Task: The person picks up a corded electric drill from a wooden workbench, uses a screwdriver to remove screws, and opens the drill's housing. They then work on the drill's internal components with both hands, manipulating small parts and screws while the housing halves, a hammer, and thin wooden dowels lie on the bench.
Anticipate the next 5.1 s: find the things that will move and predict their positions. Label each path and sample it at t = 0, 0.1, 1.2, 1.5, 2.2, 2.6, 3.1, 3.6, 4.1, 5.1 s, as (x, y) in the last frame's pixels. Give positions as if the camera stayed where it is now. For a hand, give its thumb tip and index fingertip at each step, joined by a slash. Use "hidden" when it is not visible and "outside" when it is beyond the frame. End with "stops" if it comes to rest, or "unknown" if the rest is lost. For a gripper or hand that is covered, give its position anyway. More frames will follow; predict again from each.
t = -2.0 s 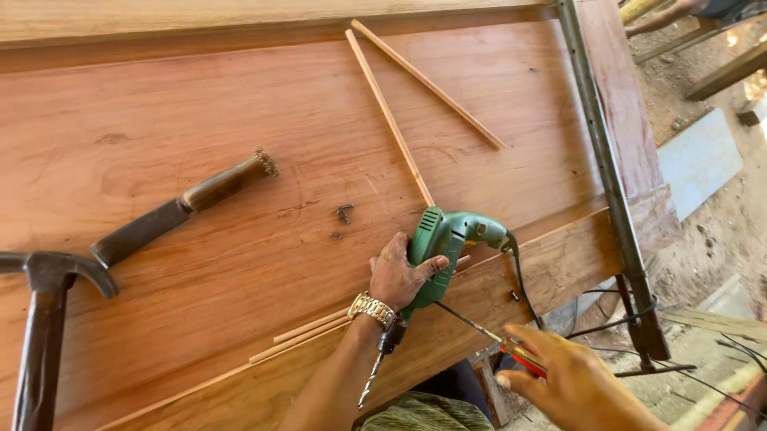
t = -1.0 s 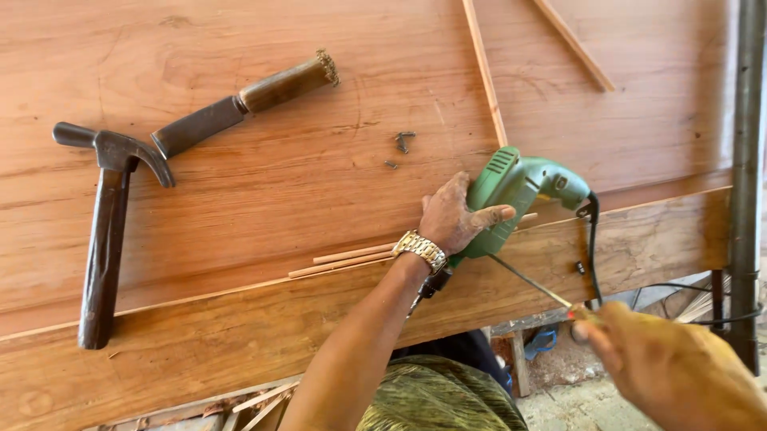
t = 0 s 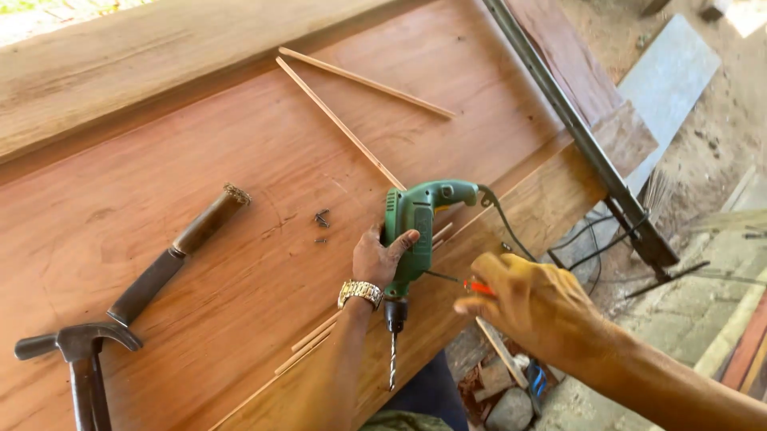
green corded electric drill: (411, 230) (410, 230) (410, 246) (409, 246) (406, 243) (398, 236) (392, 234) (403, 242) (412, 246) (419, 243)
red-handled screwdriver: (470, 285) (470, 282) (496, 292) (506, 291) (490, 282) (483, 281) (452, 274) (460, 282) hidden hidden
left hand: (418, 235)/(391, 229) (416, 232)/(393, 229) (387, 248)/(407, 234) (382, 251)/(407, 232) (384, 247)/(401, 234) (392, 247)/(386, 236) (431, 278)/(447, 257) (438, 280)/(441, 275) (437, 292)/(439, 278) (428, 293)/(423, 273)
right hand: (468, 307)/(493, 290) (469, 293)/(507, 286) (505, 300)/(512, 287) (505, 287)/(531, 299) (492, 288)/(499, 274) (482, 285)/(497, 286) (476, 291)/(463, 282) (463, 278)/(492, 280) (461, 287)/(469, 276) (461, 288)/(466, 273)

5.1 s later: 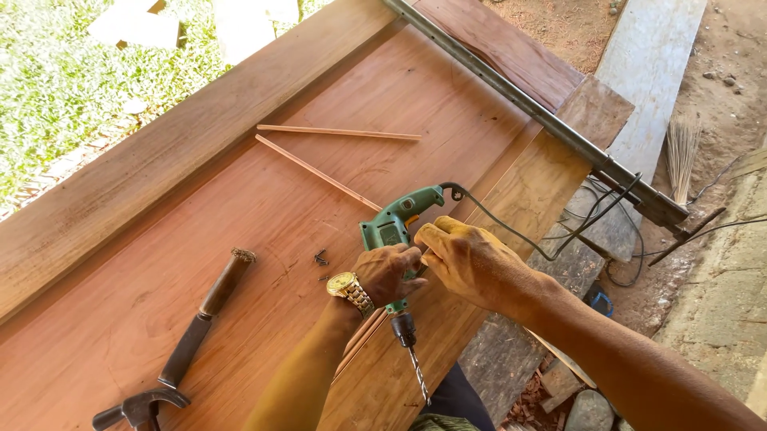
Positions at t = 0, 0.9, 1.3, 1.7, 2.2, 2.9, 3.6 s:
red-handled screwdriver: hidden (492, 264) (515, 314) (438, 274) (434, 274) (430, 277) (458, 295)
left hand: (424, 283)/(416, 267) (413, 283)/(413, 279) (396, 266)/(407, 263) (388, 295)/(393, 284) (390, 301)/(395, 286) (389, 292)/(394, 277) (330, 275)/(328, 269)
right hand: (425, 262)/(426, 248) (498, 263)/(497, 248) (535, 337)/(520, 320) (423, 274)/(421, 279) (415, 273)/(422, 279) (421, 276)/(418, 284) (450, 300)/(442, 299)

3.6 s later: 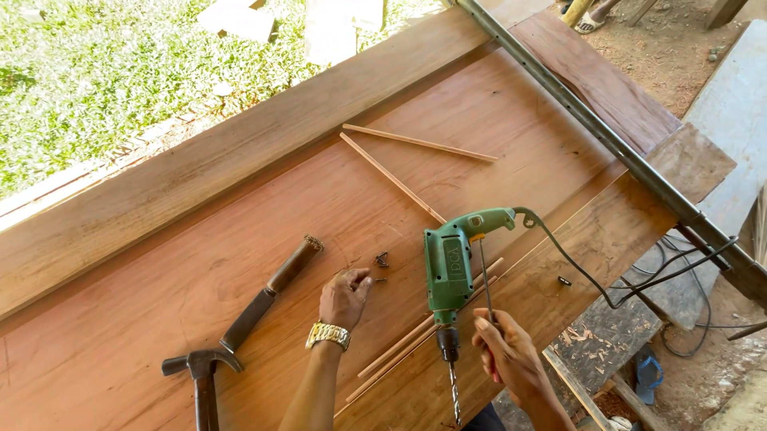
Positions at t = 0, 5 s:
green corded electric drill: (449, 261) (432, 251)
left hand: (368, 278)/(366, 272) (457, 228)/(438, 218)

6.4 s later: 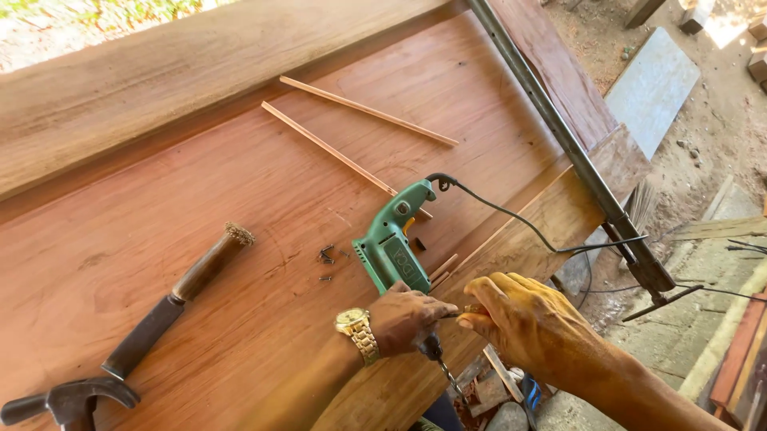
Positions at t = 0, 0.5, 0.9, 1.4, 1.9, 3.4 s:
green corded electric drill: (393, 257) (383, 250) (382, 250) (382, 247) (378, 243) (378, 239)
left hand: (429, 324)/(450, 308) (429, 315)/(429, 309) (425, 317)/(432, 307) (429, 313)/(419, 303) (424, 307)/(415, 301) (414, 312)/(418, 295)
right hand: (463, 316)/(476, 294) (460, 314)/(471, 308) (458, 306)/(474, 304) (454, 302)/(466, 293) (440, 302)/(459, 286) (457, 307)/(467, 302)

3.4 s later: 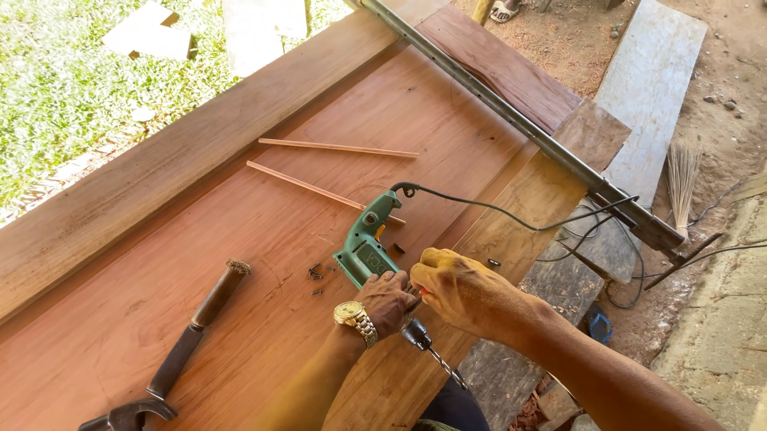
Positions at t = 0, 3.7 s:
green corded electric drill: (368, 260) (419, 280)
red-handled screwdriver: (421, 290) (508, 338)
left hand: (411, 321)/(413, 305) (412, 236)/(391, 231)
right hand: (420, 296)/(429, 291) (514, 376)/(531, 373)

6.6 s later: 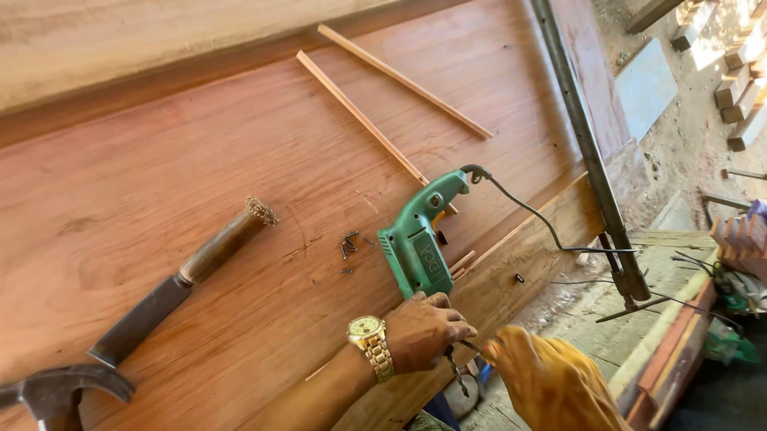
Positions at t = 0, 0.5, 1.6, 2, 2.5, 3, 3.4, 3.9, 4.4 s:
green corded electric drill: (419, 257) (416, 274) (418, 265) (417, 266) (417, 264) (422, 262) (413, 253) (401, 246) (406, 249)
red-handled screwdriver: (483, 352) (495, 367) hidden hidden (481, 340) (489, 340) (491, 340) (487, 331) (500, 339)
left hand: (438, 350)/(470, 329) (433, 351)/(441, 348) (436, 336)/(444, 333) (441, 341)/(451, 320) (438, 341)/(445, 318) (440, 336)/(453, 315) (429, 334)/(442, 306) (409, 325)/(416, 309) (420, 324)/(412, 307)
right hand: outside/(485, 428) (481, 366)/(509, 356) (483, 367)/(478, 341) (471, 357)/(477, 337) (469, 352)/(481, 328) (478, 347)/(479, 320) (475, 348)/(477, 323) (474, 338)/(479, 305) (503, 350)/(502, 333)

